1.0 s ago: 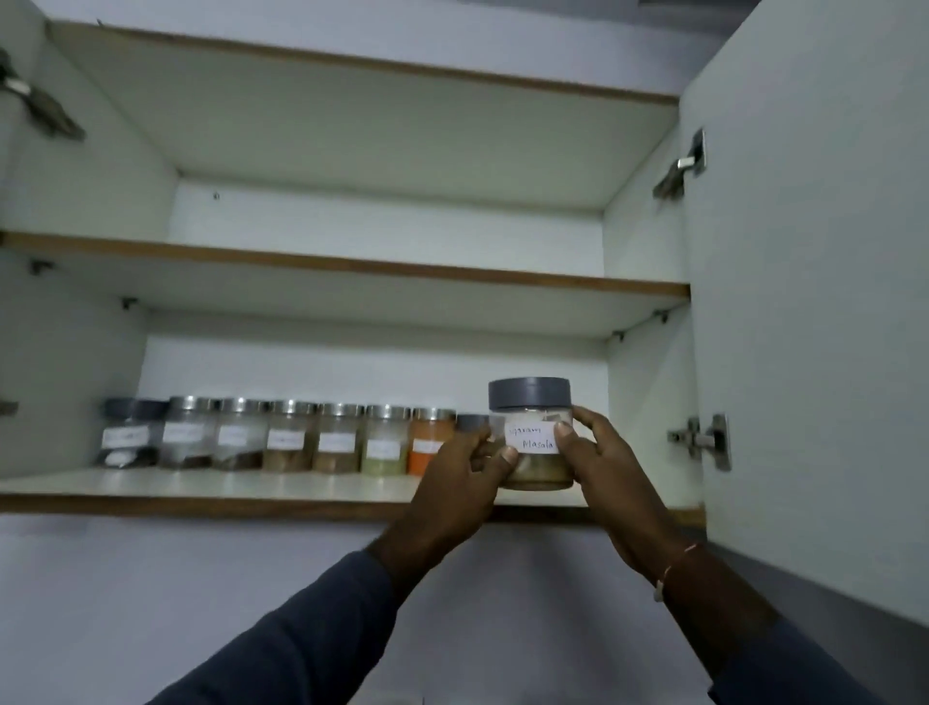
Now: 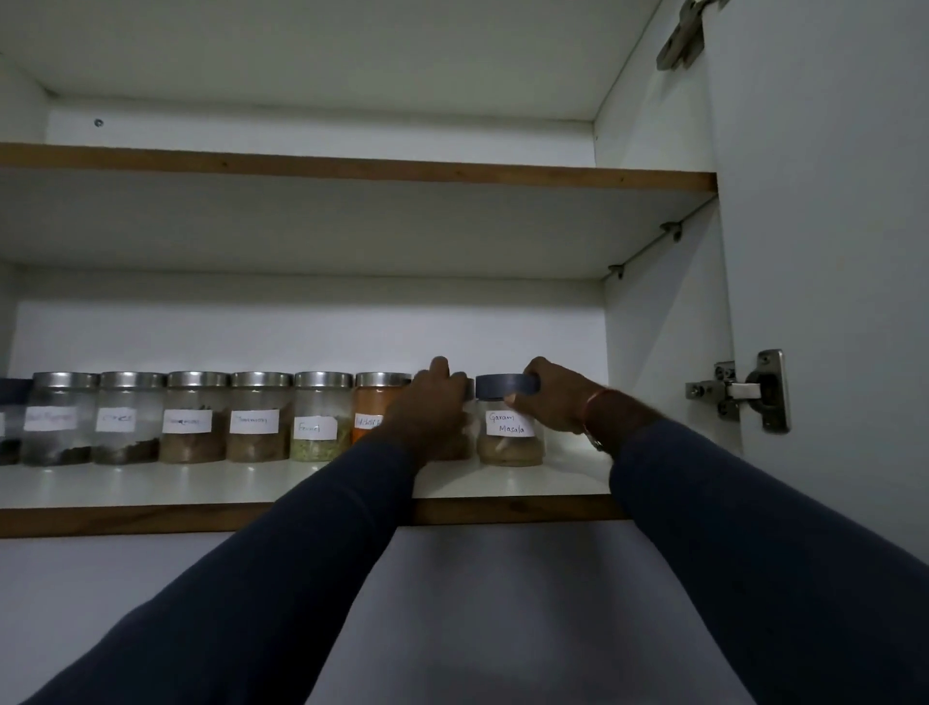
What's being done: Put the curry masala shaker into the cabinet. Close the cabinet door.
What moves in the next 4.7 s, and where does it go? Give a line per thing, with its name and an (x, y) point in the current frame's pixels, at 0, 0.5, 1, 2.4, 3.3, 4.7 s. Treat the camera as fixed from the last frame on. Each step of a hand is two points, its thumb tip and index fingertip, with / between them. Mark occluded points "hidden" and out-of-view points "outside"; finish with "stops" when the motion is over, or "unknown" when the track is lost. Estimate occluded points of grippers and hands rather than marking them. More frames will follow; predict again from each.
left hand: (468, 414)/(463, 383) (480, 446)/(461, 380) (478, 443)/(462, 379) (305, 644)/(333, 543) unknown
right hand: (506, 398)/(522, 382) (508, 398)/(517, 386) (513, 396)/(523, 384) (247, 609)/(290, 580) unknown

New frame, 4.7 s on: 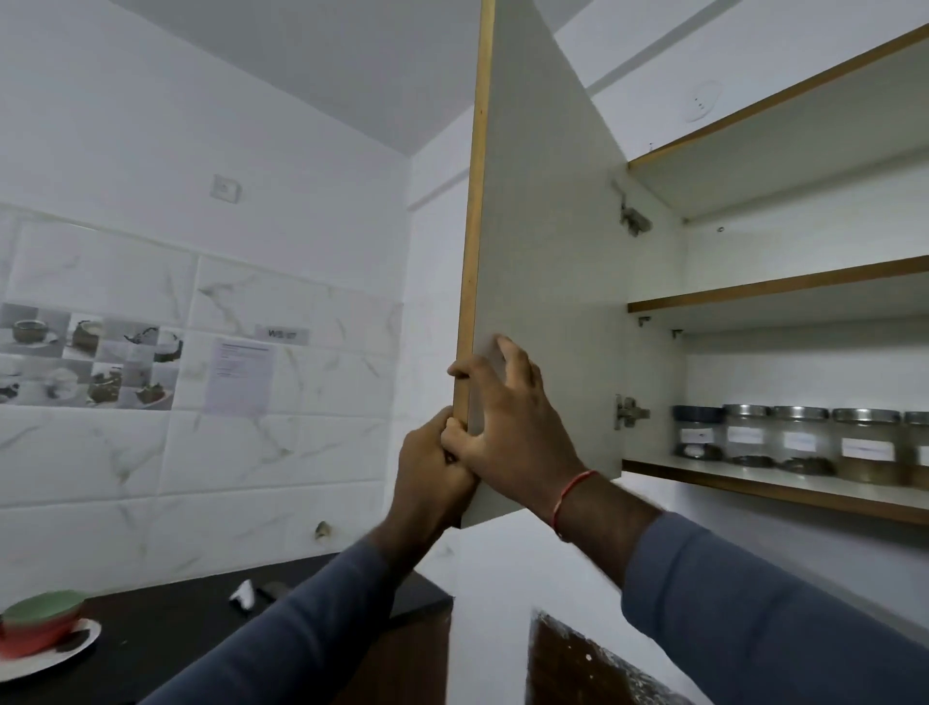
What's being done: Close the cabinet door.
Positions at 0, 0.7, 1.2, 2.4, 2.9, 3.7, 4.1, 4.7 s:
wooden cabinet door: (544, 276) (784, 278) (747, 319) (800, 304) stops
left hand: (480, 438)/(484, 442) outside/(891, 392) outside outside unknown
right hand: (447, 421)/(447, 369) (904, 387)/(901, 364) outside outside unknown

